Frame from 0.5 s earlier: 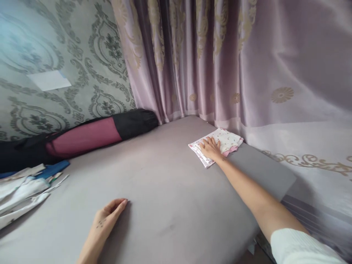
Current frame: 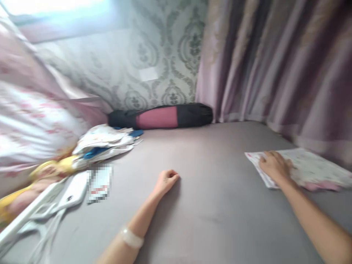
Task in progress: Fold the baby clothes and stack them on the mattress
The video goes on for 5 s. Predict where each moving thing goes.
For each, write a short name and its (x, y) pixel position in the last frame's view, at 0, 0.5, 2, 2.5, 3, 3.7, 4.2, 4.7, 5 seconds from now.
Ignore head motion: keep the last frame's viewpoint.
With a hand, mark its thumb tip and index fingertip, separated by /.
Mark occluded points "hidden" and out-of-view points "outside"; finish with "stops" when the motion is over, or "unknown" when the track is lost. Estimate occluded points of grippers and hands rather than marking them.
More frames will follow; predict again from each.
white lion-print baby shirt: (102, 136) (102, 136) hidden (101, 134) (119, 128) (146, 118) (167, 125) (190, 132) (198, 135)

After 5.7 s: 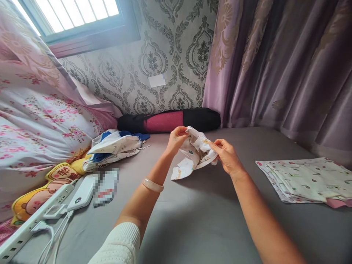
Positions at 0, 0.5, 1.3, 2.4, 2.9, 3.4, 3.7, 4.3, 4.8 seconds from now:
white lion-print baby shirt: (194, 152) (202, 160) (210, 161) (179, 172) (178, 131) (184, 130) (183, 145) (190, 168) (184, 148)
left hand: (190, 136)/(189, 131) (195, 140)/(195, 141) (194, 165)/(194, 163) (136, 126)/(137, 128) (148, 114)/(150, 116) (152, 112)/(155, 114) (153, 113)/(154, 113) (160, 130)/(159, 130) (157, 126)/(156, 125)
right hand: (208, 142)/(213, 145) (216, 146)/(217, 144) (225, 141)/(224, 139) (210, 127)/(213, 127) (206, 109)/(206, 111) (209, 106)/(208, 108) (210, 112)/(211, 114) (208, 131)/(209, 133) (210, 123)/(209, 124)

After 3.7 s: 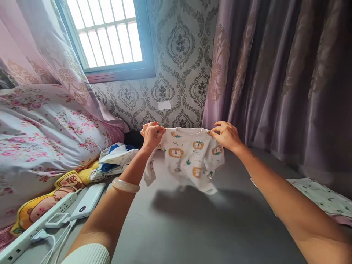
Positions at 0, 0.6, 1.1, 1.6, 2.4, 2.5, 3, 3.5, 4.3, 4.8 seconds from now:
white lion-print baby shirt: (188, 157) (195, 174) (190, 158) (188, 155) (184, 158) (184, 163) (186, 188) (190, 191) stops
left hand: (165, 130)/(165, 130) (173, 142)/(171, 143) (169, 139)/(167, 139) (164, 133)/(165, 134) (153, 140)/(154, 133) (150, 145)/(152, 137) (149, 150)/(154, 146) (167, 160)/(168, 160) (168, 163)/(169, 164) (169, 161)/(170, 163)
right hand: (209, 131)/(210, 133) (208, 145)/(208, 147) (210, 139)/(208, 141) (206, 132)/(207, 133) (212, 138)/(210, 133) (214, 142)/(212, 136) (215, 150)/(212, 148) (205, 160)/(205, 160) (199, 162)/(199, 164) (198, 162)/(198, 163)

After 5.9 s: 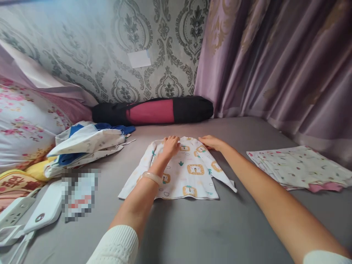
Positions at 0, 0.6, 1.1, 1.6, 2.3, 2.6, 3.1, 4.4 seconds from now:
left hand: (178, 144)/(180, 141) (196, 150)/(196, 144) (201, 151)/(198, 144) (203, 150)/(200, 144) (200, 150)/(199, 146) (204, 152)/(201, 145) (218, 169)/(209, 164) (208, 183)/(205, 179)
right hand: (197, 139)/(198, 144) (216, 160)/(216, 159) (229, 141)/(232, 143) unknown

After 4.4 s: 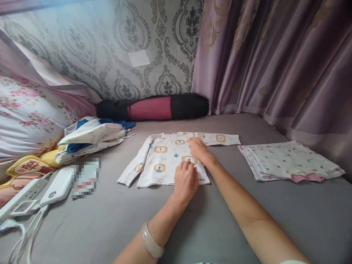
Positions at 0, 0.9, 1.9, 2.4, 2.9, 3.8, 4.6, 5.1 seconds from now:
left hand: (196, 171)/(195, 168) (194, 174)/(186, 162) (123, 167)/(123, 168) (107, 138)/(111, 137) (108, 133)/(111, 133) (141, 145)/(142, 143) (140, 145)/(145, 146) (156, 151)/(160, 148)
right hand: (192, 146)/(186, 144) (178, 140)/(182, 133) (161, 144)/(163, 139) (156, 144)/(158, 139) (152, 143)/(154, 138) (143, 156)/(144, 154) (138, 179)/(136, 181) (163, 154)/(162, 157)

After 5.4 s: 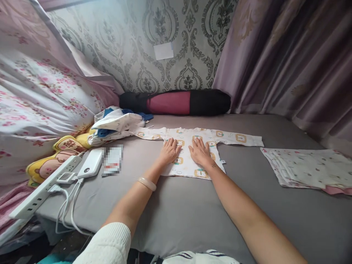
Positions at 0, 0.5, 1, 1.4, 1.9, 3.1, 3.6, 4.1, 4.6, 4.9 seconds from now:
white lion-print baby shirt: (190, 151) (191, 152) (191, 152) (191, 152) (191, 152) (189, 152) (190, 152) (192, 151) (194, 150) (196, 148)
left hand: (180, 147)/(180, 143) (186, 154)/(185, 146) (210, 154)/(209, 148) (212, 156)/(213, 150) unknown
right hand: (190, 147)/(193, 140) (196, 159)/(196, 150) (216, 141)/(211, 140) (219, 140)/(213, 135) (224, 139)/(218, 133) (249, 142)/(251, 141) (246, 138)/(243, 135) (240, 129)/(242, 130) (244, 123)/(244, 124) (243, 119)/(244, 120)

